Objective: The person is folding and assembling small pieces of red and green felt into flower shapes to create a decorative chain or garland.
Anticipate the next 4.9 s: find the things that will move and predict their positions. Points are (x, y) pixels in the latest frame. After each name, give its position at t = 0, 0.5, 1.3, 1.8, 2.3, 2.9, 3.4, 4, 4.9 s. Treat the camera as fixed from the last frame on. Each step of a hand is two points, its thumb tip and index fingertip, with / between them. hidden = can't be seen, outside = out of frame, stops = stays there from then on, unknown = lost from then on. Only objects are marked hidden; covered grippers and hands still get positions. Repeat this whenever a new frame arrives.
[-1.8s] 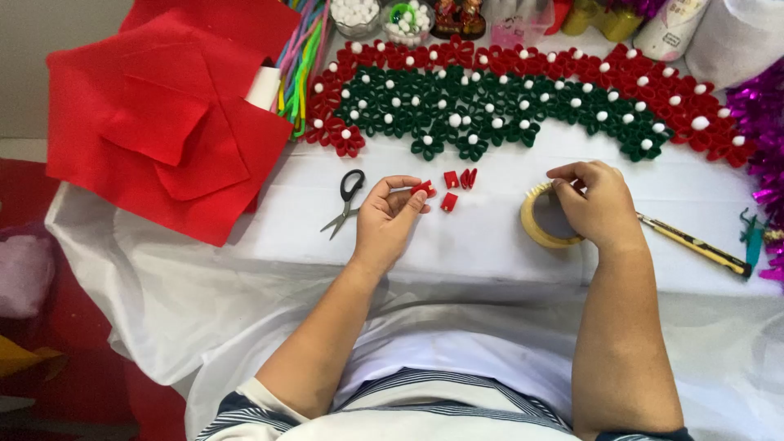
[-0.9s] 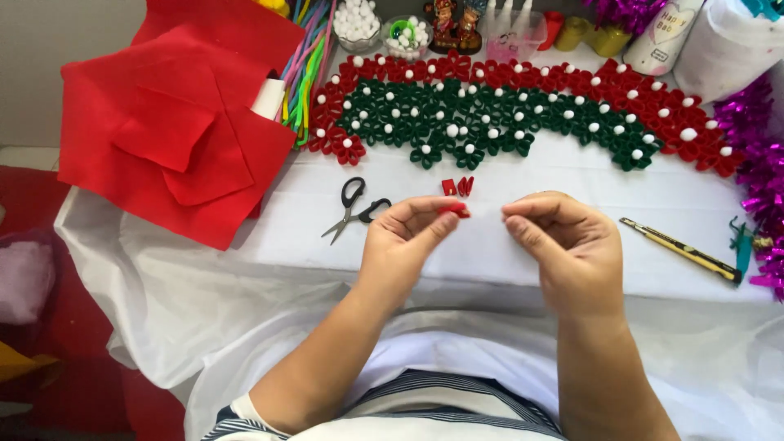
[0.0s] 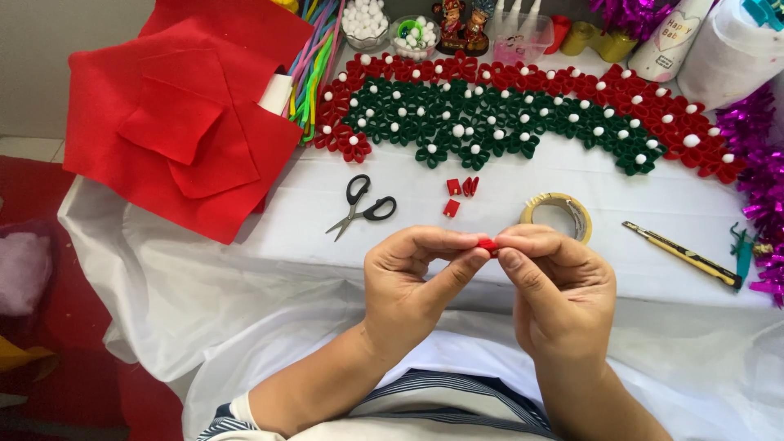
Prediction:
folded red felt petal (base of petal stack): (486, 246) (491, 246) (448, 229) (462, 245) (472, 260) (465, 261) (467, 262) (458, 250) (463, 224)
folded red felt petal: (451, 208) (451, 208) (454, 212) (493, 228) (504, 264) (497, 266) (498, 268) (492, 259) hidden
left hand: (482, 266)/(474, 243) (491, 276)/(476, 249) (451, 242)/(428, 215) (464, 265)/(456, 237) (476, 280)/(468, 252) (478, 281)/(460, 236) (478, 282)/(457, 236) (474, 266)/(441, 223) (459, 247)/(451, 220)
right hand: (510, 263)/(514, 251) (508, 257)/(513, 244) (458, 232)/(460, 206) (504, 237)/(506, 216) (516, 273)/(526, 250) (509, 279)/(521, 262) (510, 281)/(522, 263) (494, 284)/(508, 257) (603, 188)/(621, 169)

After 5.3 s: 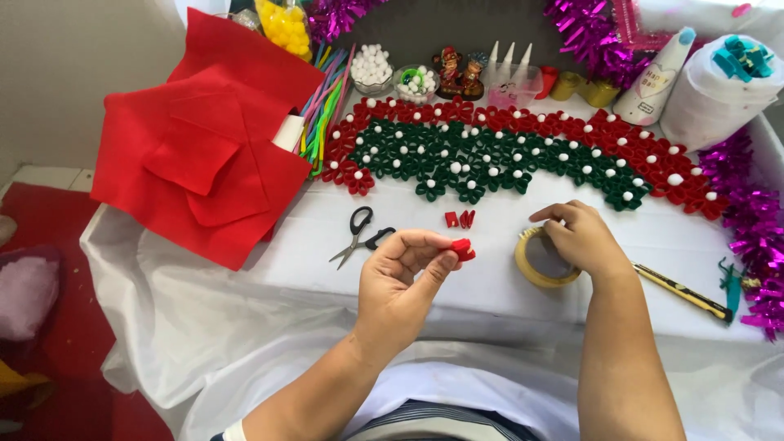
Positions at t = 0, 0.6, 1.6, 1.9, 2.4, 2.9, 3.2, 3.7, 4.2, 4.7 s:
folded red felt petal (base of petal stack): (461, 250) (457, 249) (466, 264) (465, 261) (442, 261) (451, 262) (458, 267) (469, 286) (482, 293) (489, 297)
folded red felt petal: (470, 218) (470, 218) (470, 218) (470, 218) (470, 218) (478, 227) (495, 229) (512, 288) (504, 291) (513, 297)
folded red felt petal: (464, 219) (464, 219) (464, 219) (464, 219) (464, 219) (465, 226) (465, 230) (464, 240) stops
left hand: (456, 254)/(451, 241) (446, 262)/(441, 248) (467, 288)/(455, 269) (469, 288)/(458, 270) (452, 283)/(435, 259) (458, 282)/(446, 260) (464, 285)/(451, 263) (477, 307)/(460, 285) (479, 316)/(481, 288) (480, 319)/(485, 283)
right hand: (551, 225)/(535, 222) (552, 223)/(548, 222) (489, 276)/(489, 265) (477, 270)/(483, 257) (475, 234)/(473, 211) (477, 233)/(477, 227) (499, 225)/(502, 206) (516, 281)/(527, 253) (519, 286)/(514, 277) (513, 307)/(517, 286)

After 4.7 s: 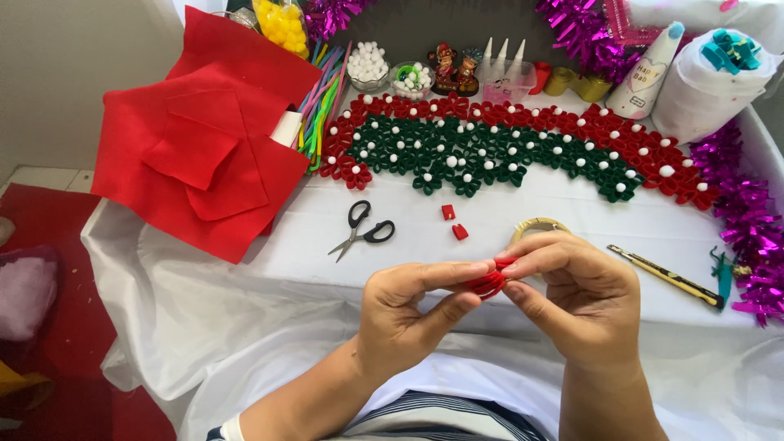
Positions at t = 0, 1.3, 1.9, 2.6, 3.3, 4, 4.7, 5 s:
folded red felt petal (base of petal stack): (485, 284) (473, 286) (471, 288) (475, 287) (480, 281) (488, 297) (502, 295) (498, 296)
folded red felt petal: (503, 265) (505, 266) (504, 268) (506, 281) hidden hidden hidden hidden
left hand: (477, 306)/(481, 271) (477, 308)/(462, 282) (477, 307)/(462, 284) (480, 307)/(473, 283) (489, 320)/(479, 277) (492, 317)/(485, 278) (502, 349)/(467, 237) (495, 323)/(489, 290)
right hand: (508, 295)/(512, 275) (522, 289)/(514, 273) (510, 300)/(542, 265) (492, 306)/(536, 272) (486, 305)/(510, 288) (501, 316)/(545, 255) (520, 312)/(568, 266) (507, 318)/(524, 280)

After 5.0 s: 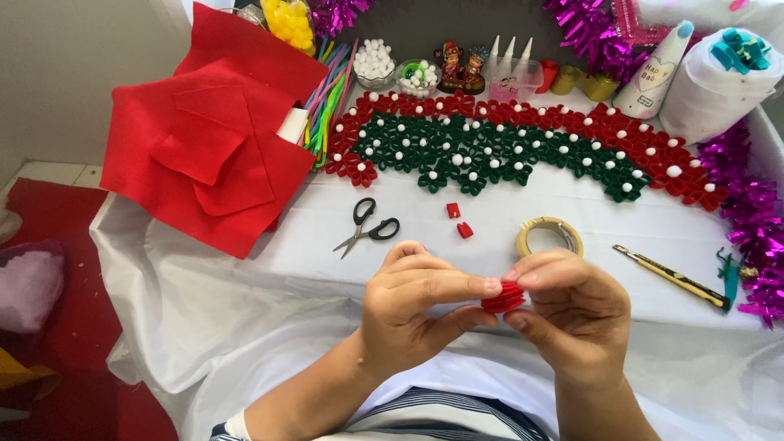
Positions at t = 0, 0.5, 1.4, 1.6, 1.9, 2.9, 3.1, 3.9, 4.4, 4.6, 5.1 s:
folded red felt petal (base of petal stack): (502, 296) (489, 283) (449, 236) (449, 237) (450, 236) (438, 223) (424, 218) (434, 217) (427, 231) stops
folded red felt petal: (464, 229) (464, 229) (464, 229) (464, 229) (464, 229) (467, 228) (467, 234) (456, 258) (453, 265) stops
left hand: (499, 323)/(493, 290) (491, 305)/(476, 275) (454, 243)/(443, 227) (455, 243)/(443, 228) (455, 242)/(444, 227) (434, 235)/(422, 235) (428, 230)/(426, 238) (457, 272)/(441, 230) (459, 279)/(433, 244) stops
right hand: (511, 318)/(528, 280) (505, 300)/(518, 282) (538, 222)/(531, 224) (535, 224)/(532, 223) (537, 221)/(534, 222) (468, 244)/(465, 208) (464, 246)/(467, 209) (498, 268)/(509, 236) (494, 266)/(484, 263) (493, 266)/(486, 265) (495, 270)/(490, 263)

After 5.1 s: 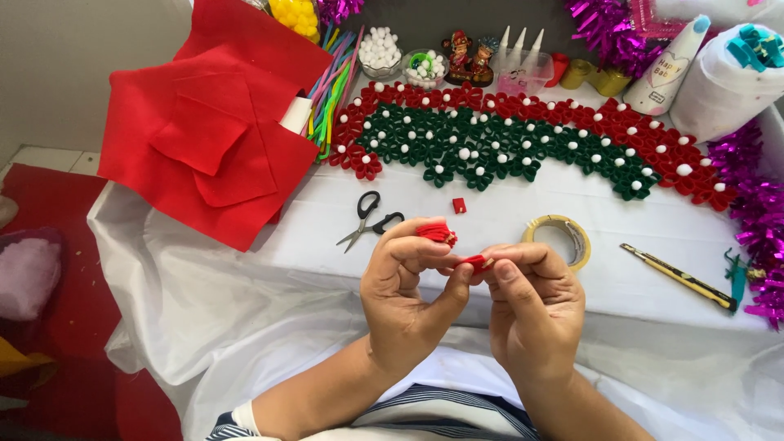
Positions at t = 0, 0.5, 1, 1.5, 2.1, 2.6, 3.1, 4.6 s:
folded red felt petal (base of petal stack): (436, 233) (438, 236) (451, 239) (471, 247) (491, 279) (490, 287) (485, 290) (497, 282)
folded red felt petal: (473, 263) (472, 261) (501, 262) (524, 281) (540, 301) (531, 308) (527, 308) hidden
left hand: (471, 277)/(442, 245) (473, 277)/(442, 248) (461, 267)/(456, 251) (470, 271)/(473, 248) (487, 303)/(485, 271) (489, 312)/(485, 283) (492, 317)/(481, 286) (489, 296)/(485, 268)
right hand: (505, 268)/(500, 260) (492, 278)/(511, 256) (525, 267)/(553, 237) (539, 276)/(592, 221) (537, 298)/(594, 235) (531, 300)/(586, 242) (526, 301)/(577, 246) (501, 304)/(548, 272)

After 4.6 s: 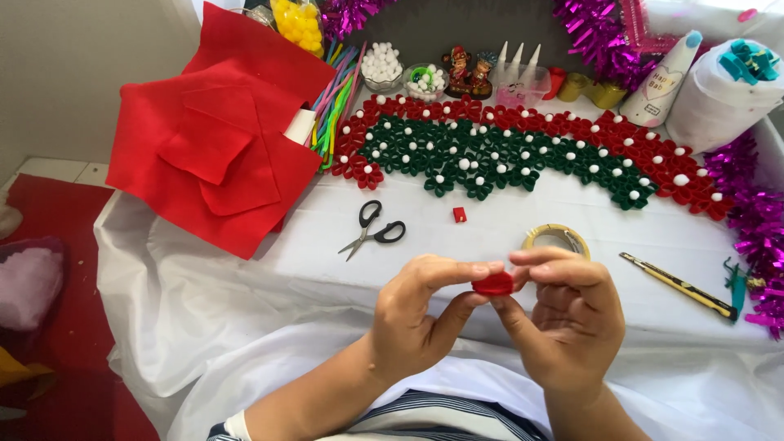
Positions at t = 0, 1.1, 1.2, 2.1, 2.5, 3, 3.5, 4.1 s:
folded red felt petal (base of petal stack): (492, 284) (445, 238) (442, 239) hidden hidden (462, 237) stops
folded red felt petal: (459, 214) (459, 214) (459, 214) (459, 214) (461, 204) (539, 229) (562, 280) (561, 275)
left hand: (484, 297)/(479, 269) (454, 244)/(458, 233) (446, 248)/(449, 239) (453, 214)/(452, 201) (467, 213)/(466, 194) (530, 249)/(530, 229) (554, 303)/(554, 281) (569, 300)/(560, 274)
right hand: (497, 306)/(541, 274) (517, 235)/(532, 205) (554, 222)/(546, 203) (535, 231)/(535, 227) (544, 217)/(545, 209) (563, 260)/(559, 249) (576, 296)/(582, 287) (571, 281)/(579, 270)

